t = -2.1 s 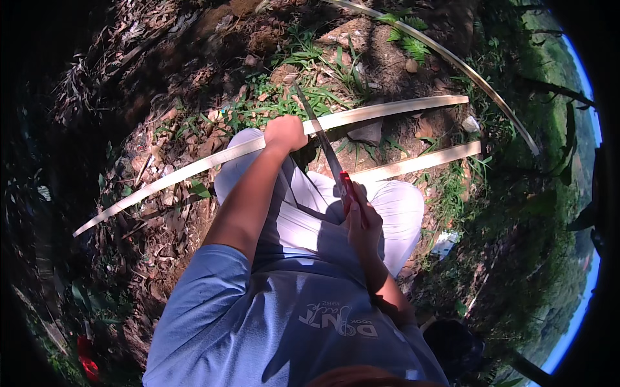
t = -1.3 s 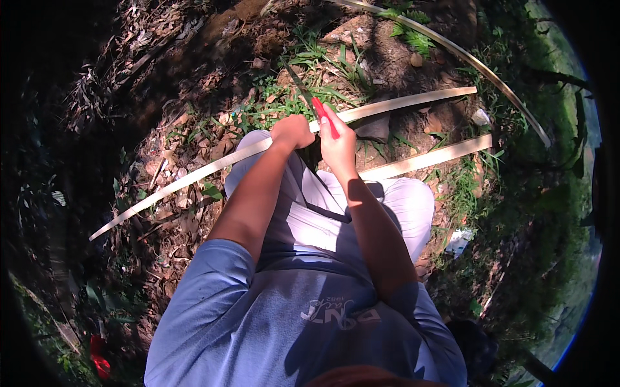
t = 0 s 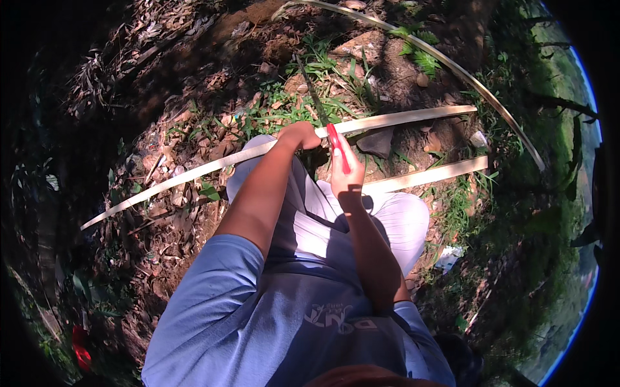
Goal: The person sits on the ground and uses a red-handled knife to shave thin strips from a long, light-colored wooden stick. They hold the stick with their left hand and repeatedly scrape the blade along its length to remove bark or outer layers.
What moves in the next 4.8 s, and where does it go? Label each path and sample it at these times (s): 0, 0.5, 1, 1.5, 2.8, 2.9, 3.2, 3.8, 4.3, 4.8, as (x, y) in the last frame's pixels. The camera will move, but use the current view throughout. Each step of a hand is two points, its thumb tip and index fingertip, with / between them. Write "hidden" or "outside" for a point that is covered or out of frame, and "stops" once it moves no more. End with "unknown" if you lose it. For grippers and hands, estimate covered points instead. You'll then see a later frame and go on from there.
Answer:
red-handled saw knife: (327, 123) (353, 202) (362, 207) (335, 137) (348, 158) (355, 161) (365, 186) (329, 121) (364, 210) (332, 120)
long pale bamboo strip: (269, 147) (270, 146) (267, 154) (264, 156) (248, 162) (252, 156) (250, 161) (278, 151) stops
left hand: (309, 142)/(306, 139) (313, 145)/(310, 143) (315, 150)/(309, 149) (315, 152)/(309, 148) (320, 152)/(319, 147) (320, 151)/(320, 146) (320, 151)/(319, 146) (317, 147)/(313, 143) stops
right hand: (336, 152)/(339, 136) (357, 252)/(367, 218) (369, 254)/(379, 224) (342, 173)/(349, 153) (366, 193)/(368, 174) (368, 199)/(370, 179) (378, 238)/(374, 235) (336, 153)/(344, 133) (374, 258)/(378, 242) (337, 150)/(345, 131)

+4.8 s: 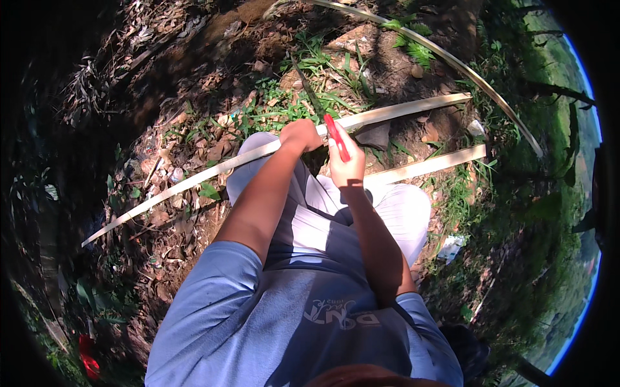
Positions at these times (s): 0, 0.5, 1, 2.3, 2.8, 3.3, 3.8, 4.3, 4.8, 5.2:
red-handled saw knife: (325, 114) (363, 214) (330, 124) (357, 205) (337, 141) (343, 165) (350, 210) (368, 209) (354, 187) (321, 108)
long pale bamboo strip: (273, 146) (271, 149) (262, 149) (264, 147) (267, 147) (268, 146) (259, 148) (267, 144) (262, 146) (268, 144)
right hand: (331, 144)/(338, 125) (369, 253)/(375, 230) (334, 158)/(340, 140) (366, 237)/(371, 215) (350, 174)/(352, 158) (353, 198)/(358, 178) (368, 251)/(372, 226) (384, 250)/(387, 227) (370, 220)/(373, 199) (330, 131)/(333, 115)

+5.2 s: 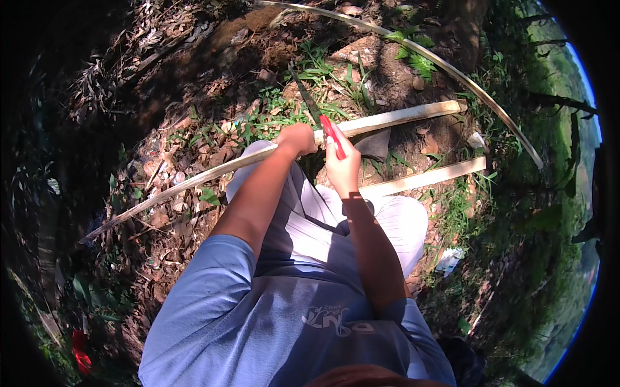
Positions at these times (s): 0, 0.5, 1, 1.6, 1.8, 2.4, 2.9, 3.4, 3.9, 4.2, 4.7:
red-handled saw knife: (321, 117) (338, 176) (350, 201) (311, 108) (314, 113) (356, 204) (350, 197) (330, 142) (312, 105) (329, 144) (355, 201)
left hand: (309, 149)/(303, 144) (312, 150)/(301, 145) (308, 142)/(300, 135) (312, 135)/(303, 135) (313, 138)/(304, 135) (307, 142)/(302, 137) (305, 140)/(300, 135) (307, 142)/(301, 138) (308, 138)/(302, 137) (308, 143)/(301, 139) (308, 143)/(301, 137)
right hand: (328, 139)/(332, 124) (348, 211)/(353, 191) (363, 242)/(369, 217) (316, 127)/(321, 113) (321, 134)/(325, 117) (366, 249)/(372, 225) (365, 243)/(371, 217) (338, 175)/(342, 157) (311, 127)/(317, 110) (335, 180)/(342, 162) (369, 245)/(375, 221)

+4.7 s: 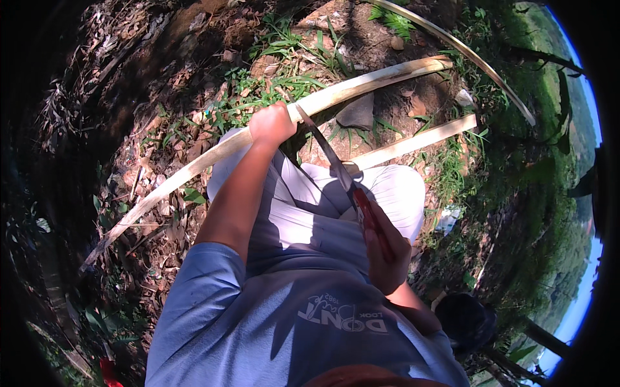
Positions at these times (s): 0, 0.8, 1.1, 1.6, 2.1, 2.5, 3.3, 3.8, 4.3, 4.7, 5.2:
red-handled saw knife: (349, 184) (294, 96) (340, 173) (344, 176) (292, 86) (305, 112) (314, 129) (304, 122) (349, 191) (296, 98) (310, 122)
right hand: (369, 230)/(373, 203) (303, 124)/(307, 103) (352, 213)/(357, 189) (363, 227)/(366, 192) (295, 110)/(301, 91) (318, 148)/(323, 128) (326, 172)/(331, 150) (318, 162)/(320, 143) (367, 231)/(370, 203) (305, 122)/(309, 102) (323, 158)/(327, 135)

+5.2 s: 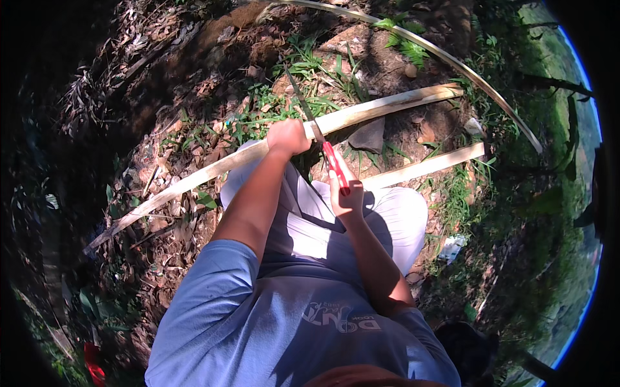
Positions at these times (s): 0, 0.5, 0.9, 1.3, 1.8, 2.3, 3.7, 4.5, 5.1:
red-handled saw knife: (323, 140) (350, 208) (315, 123) (321, 135) (345, 190) (314, 131) (350, 182) (344, 184) (344, 180)
long pale bamboo strip: (262, 148) (260, 147) (260, 148) (257, 147) (258, 148) (253, 147) (284, 118) (249, 140) (260, 143)
left hand: (303, 139)/(296, 134) (303, 140)/(296, 137) (305, 140)/(296, 138) (305, 138)/(295, 136) (305, 140)/(295, 136) (304, 138)/(291, 135) (290, 126)/(278, 120) (293, 130)/(284, 126) (302, 136)/(294, 132)
right hand: (332, 175)/(337, 154) (363, 250)/(367, 223) (327, 154)/(330, 136) (333, 172)/(337, 151) (358, 226)/(362, 201) (323, 166)/(326, 144) (345, 212)/(354, 185) (348, 219)/(354, 189) (359, 219)/(360, 205)

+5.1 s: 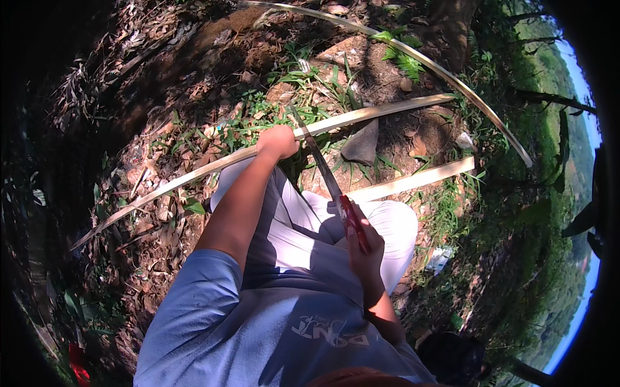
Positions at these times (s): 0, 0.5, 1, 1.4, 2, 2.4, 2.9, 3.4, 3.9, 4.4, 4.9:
red-handled saw knife: (336, 192) (335, 192) (339, 205) (342, 207) (339, 190) (313, 154) (299, 121) (326, 186) (363, 232) (311, 142) (325, 163)
long pale bamboo strip: (251, 151) (252, 150) (252, 153) (249, 159) (248, 157) (251, 158) (253, 157) (255, 154) (263, 163) stops
left hand: (293, 145)/(286, 141) (296, 143)/(287, 140) (294, 148)/(285, 145) (294, 152)/(286, 149) (292, 149)/(284, 147) (294, 153)/(286, 149) (294, 150)/(287, 150) (291, 153)/(289, 150) (299, 157)/(297, 154) (296, 158)/(289, 155) (303, 157)/(295, 154)
right hand: (350, 230)/(351, 217) (351, 228)/(352, 213) (359, 242)/(361, 222) (362, 244)/(363, 224) (356, 224)/(355, 210) (326, 187)/(330, 168) (306, 147)/(311, 128) (338, 225)/(339, 213) (381, 273)/(382, 252) (323, 166)/(324, 149) (337, 195)/(340, 176)

